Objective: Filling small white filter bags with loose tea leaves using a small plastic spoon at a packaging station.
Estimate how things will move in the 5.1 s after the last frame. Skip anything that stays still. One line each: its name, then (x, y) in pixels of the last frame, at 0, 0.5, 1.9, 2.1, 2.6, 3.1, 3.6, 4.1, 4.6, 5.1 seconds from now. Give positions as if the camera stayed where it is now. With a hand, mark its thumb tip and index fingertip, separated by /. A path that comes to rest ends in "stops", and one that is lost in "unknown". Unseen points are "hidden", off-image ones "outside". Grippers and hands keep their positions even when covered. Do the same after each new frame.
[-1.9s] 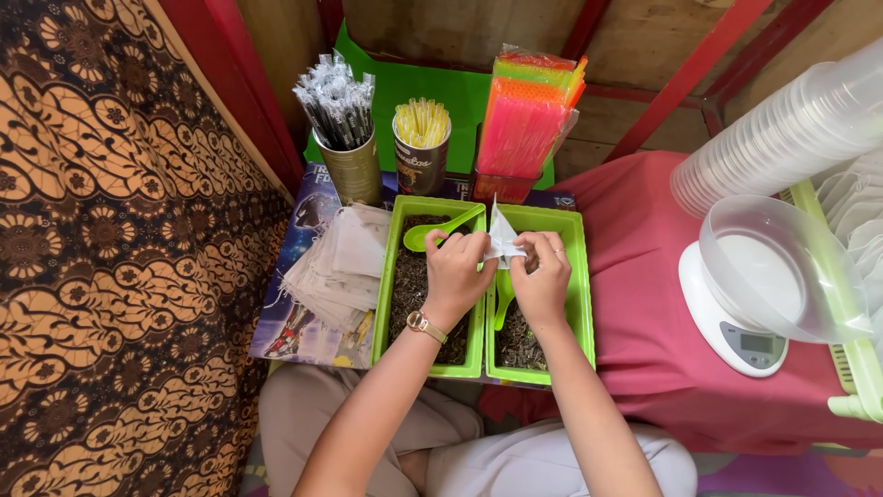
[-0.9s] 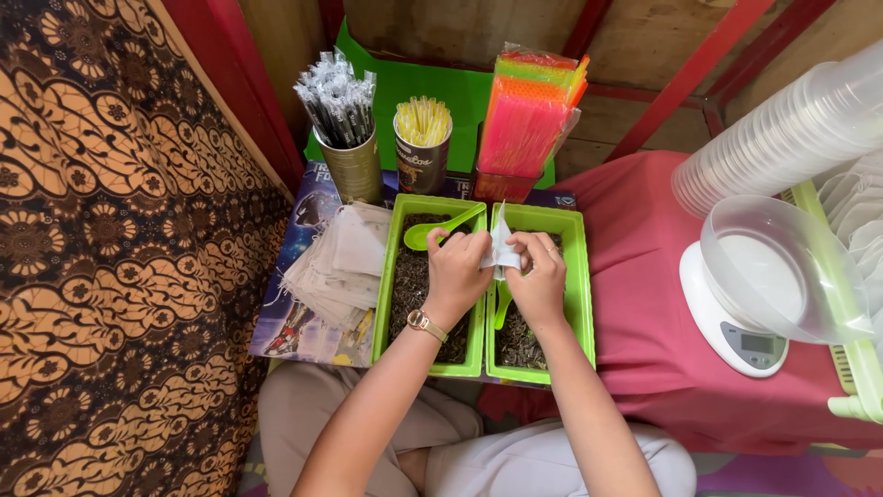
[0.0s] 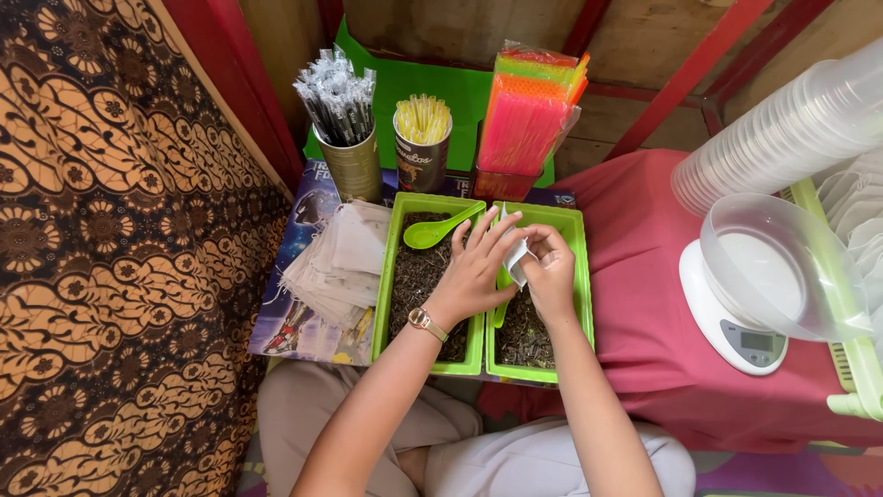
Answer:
white filter bag: (516, 260) (495, 250) (491, 234) (487, 236) (486, 239) (500, 228) (492, 233) (486, 234) stops
left hand: (508, 285)/(527, 229) (493, 255)/(491, 226) (448, 212)/(459, 223) (447, 210)/(456, 219) (442, 213)/(453, 215) (456, 216)/(462, 221) (451, 214)/(460, 218) (437, 216)/(453, 217) (445, 217)/(457, 214) (442, 214)/(451, 220)

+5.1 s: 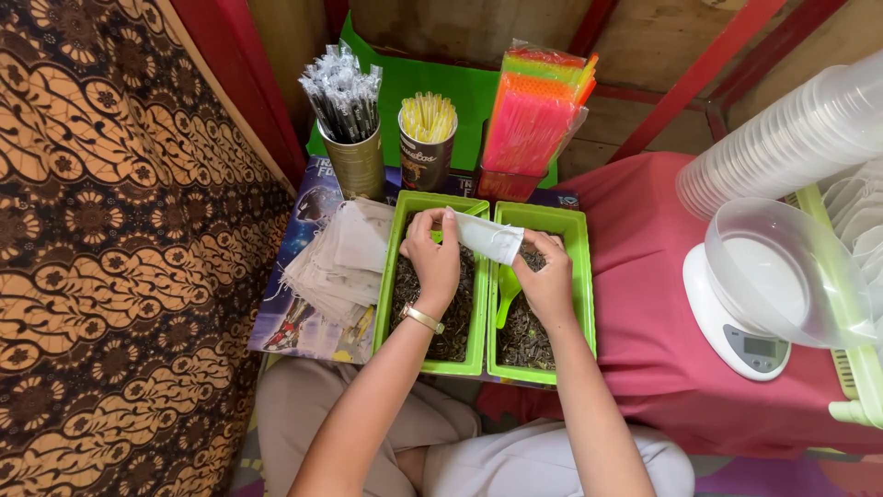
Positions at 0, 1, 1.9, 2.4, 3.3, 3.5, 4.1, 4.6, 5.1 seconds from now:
white filter bag: (487, 237) (492, 238) (489, 257) (473, 241) (470, 239) (470, 241) (492, 253) stops
green plastic spoon: (508, 290) (508, 290) (508, 290) (508, 290) (508, 290) (508, 290) (508, 290) (518, 285) (534, 283)
left hand: (446, 212)/(455, 219) (484, 249)/(493, 207) (489, 256)/(507, 243) (488, 256)/(508, 233) (487, 254)/(510, 234) (486, 251)/(504, 236) (496, 251)/(502, 235) (502, 250)/(499, 234) (502, 245)/(498, 233)
right hand: (512, 253)/(512, 233) (515, 254)/(512, 236) (496, 262)/(491, 259) (498, 263)/(489, 257) (495, 263)/(491, 257) (496, 262)/(489, 259) (516, 319)/(502, 292) (518, 296)/(512, 289) (544, 276)/(535, 268)

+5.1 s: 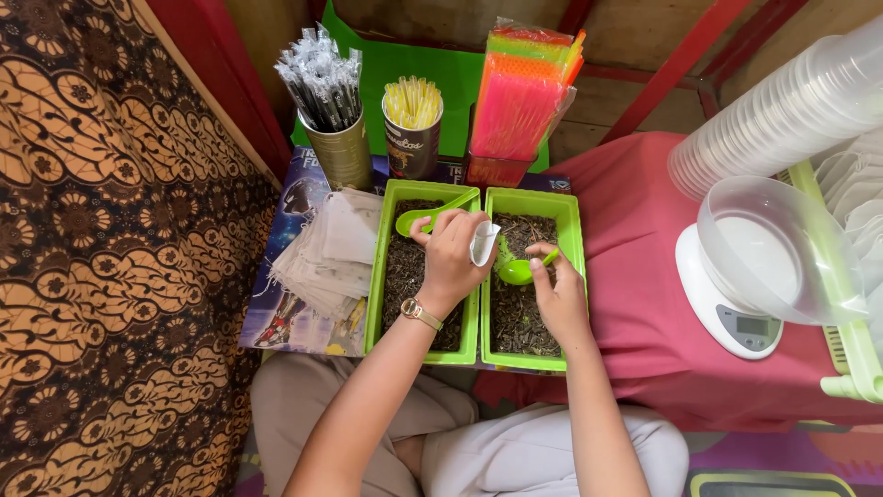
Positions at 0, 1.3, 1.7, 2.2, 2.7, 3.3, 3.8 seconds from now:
white filter bag: (481, 243) (484, 244) (484, 244) (482, 244) (488, 243) (497, 244) (501, 247)
green plastic spoon: (526, 269) (535, 268) (531, 285) (522, 269) (523, 286) (554, 269) (563, 267)
left hand: (492, 232)/(488, 219) (493, 232)/(492, 222) (492, 232)/(491, 222) (491, 232)/(491, 223) (489, 237)/(494, 222) (496, 244)/(502, 221) (490, 254)/(506, 226)
right hand: (536, 262)/(527, 254) (550, 271)/(531, 263) (548, 276)/(531, 268) (539, 276)/(519, 271) (539, 276)/(532, 255) (577, 261)/(575, 251) (597, 269)/(595, 263)

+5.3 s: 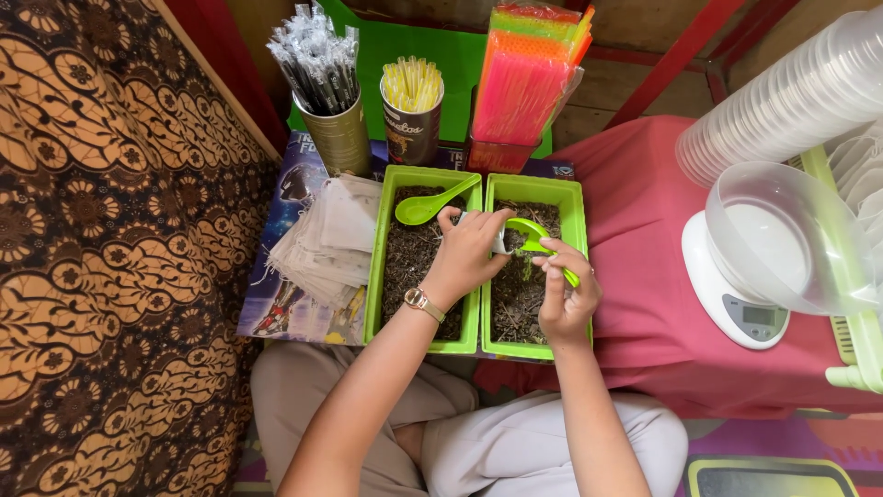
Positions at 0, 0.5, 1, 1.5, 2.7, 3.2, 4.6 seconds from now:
white filter bag: (497, 237) (502, 232) (492, 225) (509, 252) (532, 223) (534, 216) (534, 227)
green plastic spoon: (538, 243) (551, 251) (528, 264) stops
left hand: (502, 251)/(511, 214) (500, 237)/(508, 214) (508, 227)/(505, 209) (524, 248)/(524, 234) (513, 240)/(510, 241) (521, 246)/(504, 244) (518, 248)/(521, 235)
right hand: (555, 261)/(548, 260) (577, 256)/(569, 250) (556, 258)/(576, 225) (521, 260)/(527, 236) (544, 246)/(541, 245) (545, 248)/(542, 239) (534, 255)/(538, 235)

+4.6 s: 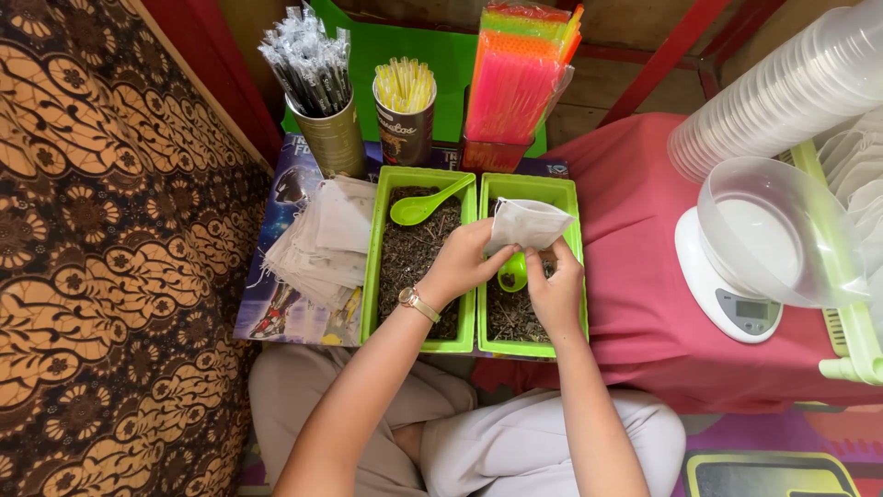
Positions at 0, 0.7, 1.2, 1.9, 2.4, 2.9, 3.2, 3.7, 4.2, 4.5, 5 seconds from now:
left hand: (513, 247)/(515, 234) (509, 248)/(518, 245) (505, 243)/(512, 235) (497, 234)/(510, 223) (507, 241)/(507, 207) (511, 238)/(495, 250) (507, 244)/(510, 244) (503, 229)/(508, 223) (511, 251)/(512, 233) (510, 242)/(513, 234) (508, 240)/(499, 250)

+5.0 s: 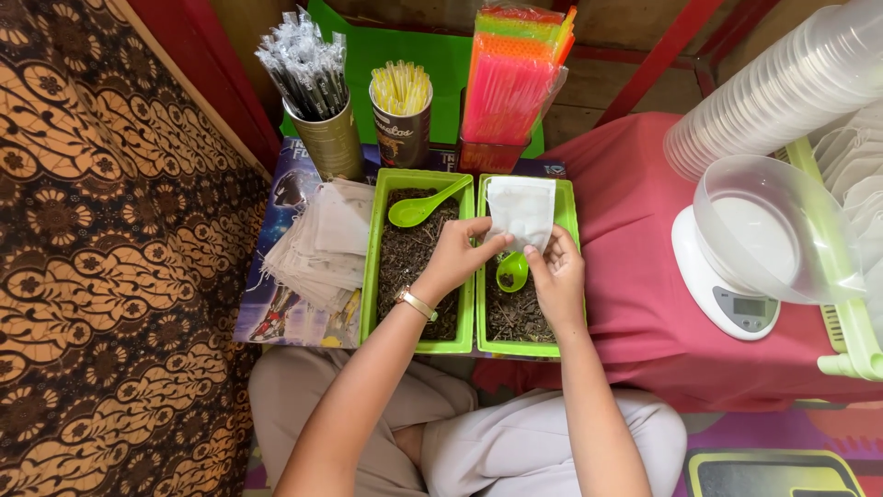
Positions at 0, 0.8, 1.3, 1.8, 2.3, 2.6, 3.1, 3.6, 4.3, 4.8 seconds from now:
white filter bag: (520, 213) (517, 231) (508, 237) (525, 222) (522, 231) (524, 230) (525, 233) (528, 231) (522, 246) (518, 249)
left hand: (505, 239)/(497, 249) (508, 248)/(510, 243) (516, 248)/(520, 234) (512, 258)/(512, 241) (510, 258)/(510, 239) (506, 254)/(509, 248) (507, 259)/(512, 246) (509, 242)/(508, 225) (502, 233)/(506, 229) (500, 230)/(503, 229)
right hand: (526, 248)/(536, 225) (522, 245)/(522, 239) (522, 248)/(525, 238) (530, 247)/(533, 234) (524, 251)/(528, 244) (528, 253)/(534, 244) (537, 244)/(537, 234) (550, 239)/(554, 234) (545, 238)/(555, 231) (542, 239)/(550, 232)

